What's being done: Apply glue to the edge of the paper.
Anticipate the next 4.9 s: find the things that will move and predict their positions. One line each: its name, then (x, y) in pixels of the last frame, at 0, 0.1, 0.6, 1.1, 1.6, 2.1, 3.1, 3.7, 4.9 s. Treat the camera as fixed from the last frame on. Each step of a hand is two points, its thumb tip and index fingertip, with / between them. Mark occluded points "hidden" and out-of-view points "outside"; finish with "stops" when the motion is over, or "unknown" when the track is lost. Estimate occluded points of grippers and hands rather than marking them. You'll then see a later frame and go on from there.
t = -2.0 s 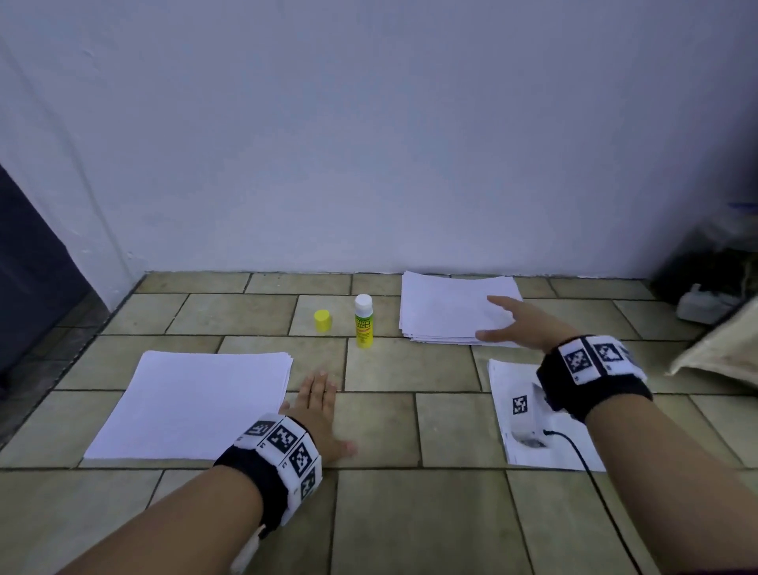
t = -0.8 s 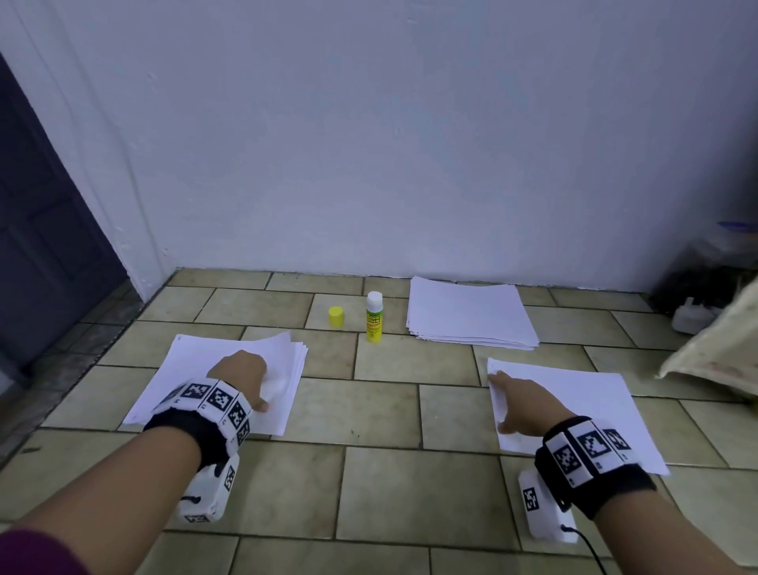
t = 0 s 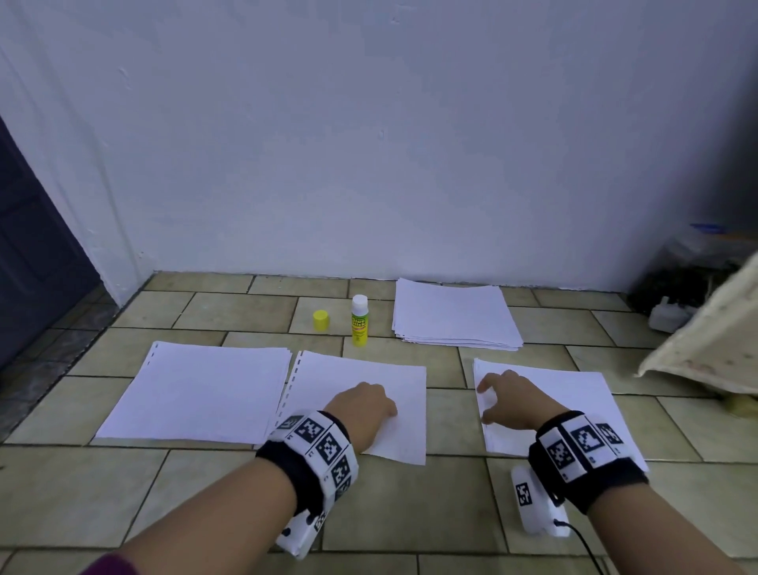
yellow glue stick: (360, 321) (360, 321) (360, 321) (405, 340) (424, 333) (433, 380) (434, 356) (391, 327) (447, 367)
white paper sheet: (353, 405) (353, 404) (355, 402) (361, 402) (366, 399) (367, 398) (370, 429) (372, 408) (368, 417)
left hand: (365, 420)/(389, 408) (361, 423)/(386, 390) (374, 431)/(371, 378) (375, 432)/(371, 378) (386, 423)/(370, 370) (386, 422)/(371, 370) (349, 433)/(373, 399) (372, 427)/(369, 378) (377, 432)/(373, 385)
right hand: (481, 415)/(477, 385) (481, 409)/(477, 385) (362, 329)/(375, 306) (388, 343)/(400, 339) (423, 343)/(424, 324) (431, 385)/(428, 365) (426, 357)/(435, 341) (389, 330)/(393, 315) (439, 364)/(447, 342)

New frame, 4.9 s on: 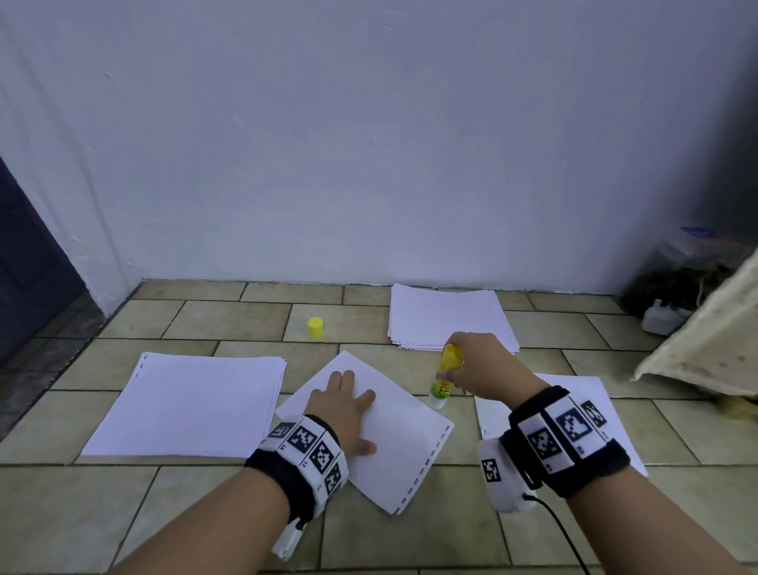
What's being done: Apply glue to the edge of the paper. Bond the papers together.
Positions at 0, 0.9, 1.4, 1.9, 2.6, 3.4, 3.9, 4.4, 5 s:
yellow glue stick: (445, 375) (408, 354) (430, 403) (443, 355) (399, 345) (440, 429) (438, 337) (362, 324) (351, 324)
white paper sheet: (366, 427) (360, 422) (360, 421) (373, 435) (366, 427) (372, 428) (383, 410) stops
left hand: (375, 443)/(370, 394) (367, 440)/(377, 394) (366, 440)/(380, 395) (373, 438)/(360, 398) (370, 435)/(358, 392) (365, 426)/(363, 381) (350, 440)/(345, 392) (335, 422)/(332, 373) (339, 420)/(335, 369)
right hand: (437, 372)/(445, 349) (405, 354)/(409, 339) (423, 402)/(420, 373) (437, 353)/(443, 336) (397, 345)/(403, 332) (437, 430)/(436, 412) (448, 329)/(434, 338) (354, 338)/(367, 316) (385, 341)/(400, 324)

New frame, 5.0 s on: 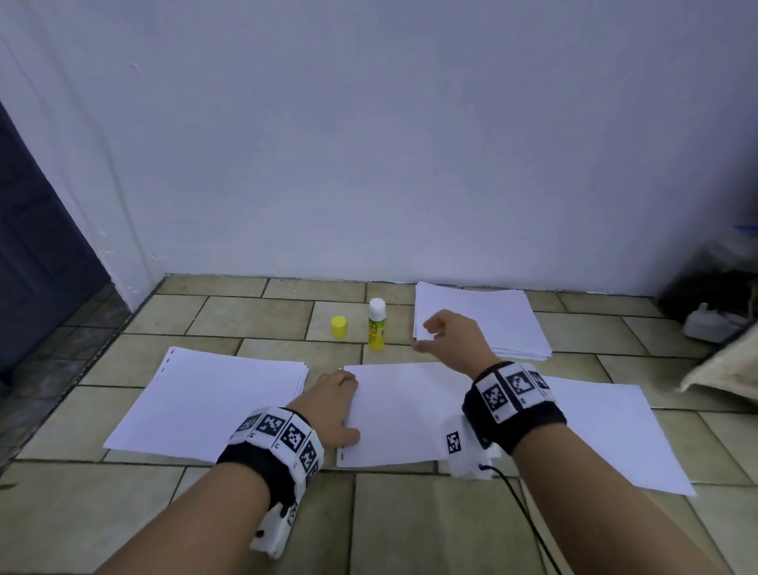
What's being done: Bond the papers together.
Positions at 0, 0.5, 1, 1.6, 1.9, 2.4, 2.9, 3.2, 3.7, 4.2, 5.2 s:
white paper sheet: (407, 413) (420, 424) (418, 423) (420, 430) (419, 427) (419, 426) (417, 425) (418, 426) (418, 426) (417, 425) hidden
white paper sheet: (596, 429) (592, 429) (616, 420) (427, 419) (431, 416) (428, 415) (425, 415) (425, 415) (424, 415) (420, 419) (419, 423)
left hand: (365, 424)/(360, 370) (366, 453)/(364, 378) (367, 451)/(365, 382) (366, 460)/(363, 382) (365, 466)/(365, 383) (363, 465)/(367, 386) (364, 464)/(365, 384) (364, 463)/(368, 384) (364, 465)/(366, 381) (355, 460)/(340, 386) (355, 456)/(354, 374)
right hand: (413, 343)/(427, 325) (523, 454)/(549, 400) (562, 398)/(579, 377) (395, 430)/(407, 402) (376, 424)/(395, 396) (370, 424)/(392, 394) (368, 427)/(390, 395) (366, 431)/(387, 395) (364, 435)/(384, 395) (359, 444)/(376, 404) (382, 446)/(383, 395)

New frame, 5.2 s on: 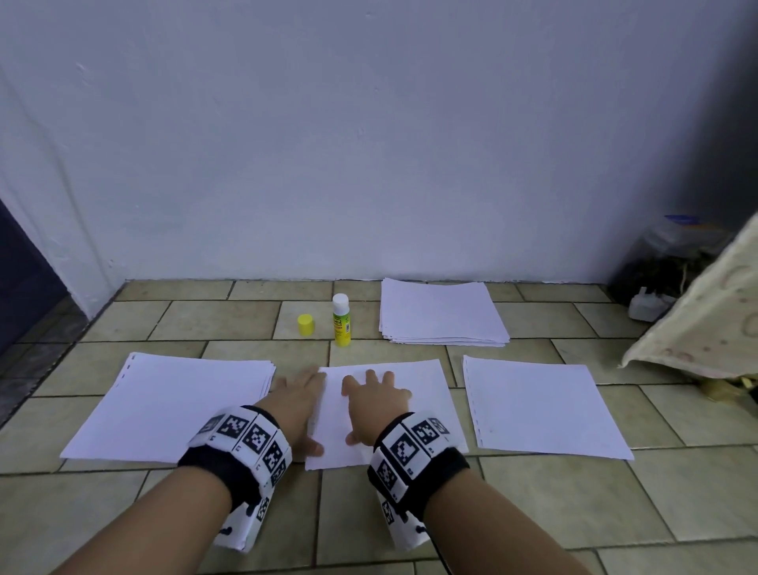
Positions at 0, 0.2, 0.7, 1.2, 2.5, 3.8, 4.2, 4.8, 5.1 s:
white paper sheet: (384, 411) (385, 408) (383, 413) (383, 412) (381, 442) (374, 419) (373, 419) (371, 421) (371, 431)
left hand: (323, 448)/(320, 369) (323, 449)/(319, 376) (321, 450)/(318, 374) (323, 445)/(318, 384) (339, 469)/(323, 379) (332, 435)/(320, 375) (331, 434)/(313, 375) (326, 423)/(323, 375) (325, 430)/(329, 400)
right hand: (349, 436)/(350, 387) (350, 417)/(345, 374) (394, 392)/(398, 364) (425, 380)/(426, 362) (386, 400)/(361, 373) (334, 419)/(327, 377) (392, 411)/(371, 373) (385, 402)/(416, 378) (390, 400)/(401, 382)

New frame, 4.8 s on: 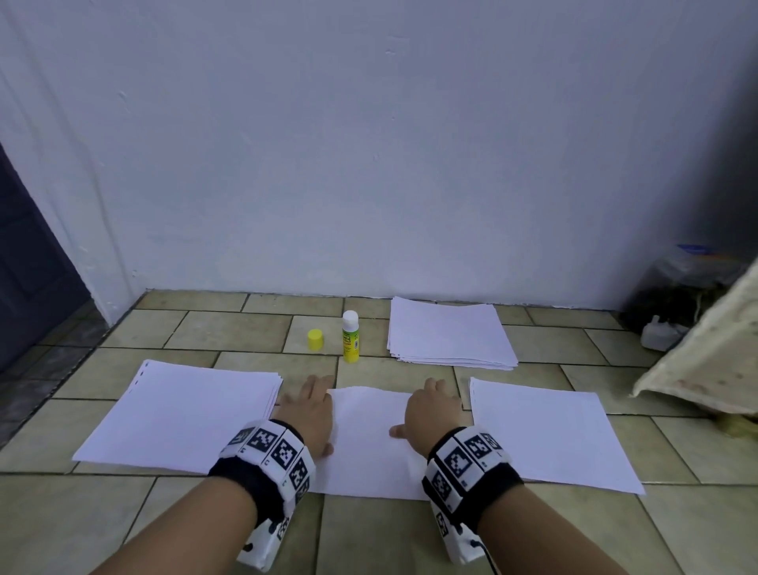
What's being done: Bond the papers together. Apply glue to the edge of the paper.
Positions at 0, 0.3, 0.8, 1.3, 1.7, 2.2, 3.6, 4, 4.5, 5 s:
white paper sheet: (375, 440) (375, 449) (379, 455) (381, 455) (369, 444) (372, 444) (405, 417) (471, 362) (457, 329) (445, 331)
left hand: (331, 439)/(330, 390) (330, 446)/(335, 416) (350, 471)/(351, 387) (352, 469)/(343, 388) (342, 463)/(345, 396) (333, 468)/(328, 413) (335, 473)/(324, 398) (335, 475)/(324, 399) stops
right hand: (390, 421)/(422, 398) (395, 419)/(407, 401) (363, 445)/(346, 392) (401, 424)/(400, 384) (410, 458)/(405, 399) (416, 468)/(431, 384) (453, 393)/(449, 376) (515, 348)/(511, 331) (503, 315)/(500, 305) (484, 347)/(479, 314)

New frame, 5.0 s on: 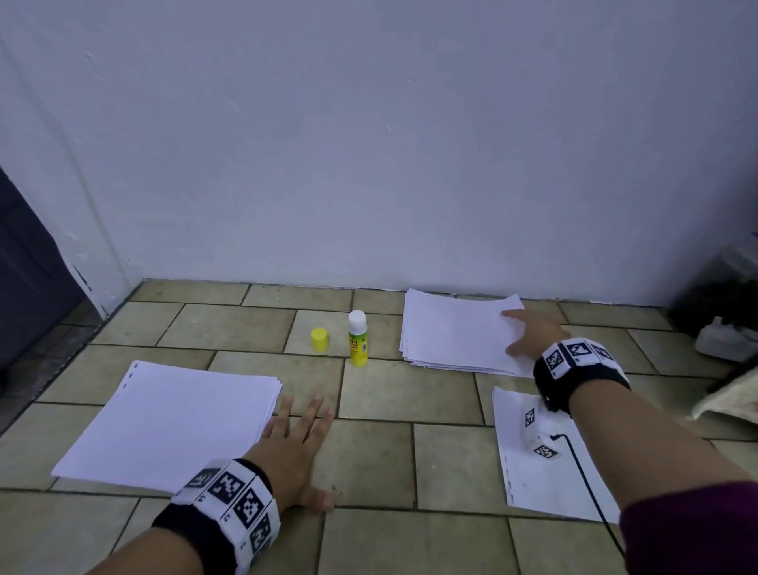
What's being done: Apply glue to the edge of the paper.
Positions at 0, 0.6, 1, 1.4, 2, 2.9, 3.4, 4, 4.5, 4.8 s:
yellow glue stick: (358, 338) (358, 338) (358, 338) (358, 338) (358, 338) (358, 338) (358, 338) (365, 340) (446, 355) (434, 377)
white paper sheet: (174, 424) (174, 424) (174, 424) (174, 424) (170, 426) (336, 449) (357, 448) (355, 449) (362, 446) (363, 449)
left hand: (336, 502)/(328, 407) (344, 505)/(324, 406) (335, 500)/(328, 408) (298, 454)/(277, 385) (244, 463)/(225, 408) (373, 458)/(379, 446) (380, 481)/(384, 417) (373, 486)/(384, 419) (384, 482)/(383, 410) (388, 484)/(385, 411)
right hand: (509, 350)/(505, 311) (516, 369)/(514, 332) (500, 483)/(495, 403) (500, 485)/(495, 401) (499, 484)/(496, 399) (525, 420)/(503, 407) (475, 381)/(470, 371) (357, 344)/(365, 340) (440, 365)/(448, 343) (430, 383)/(430, 364)

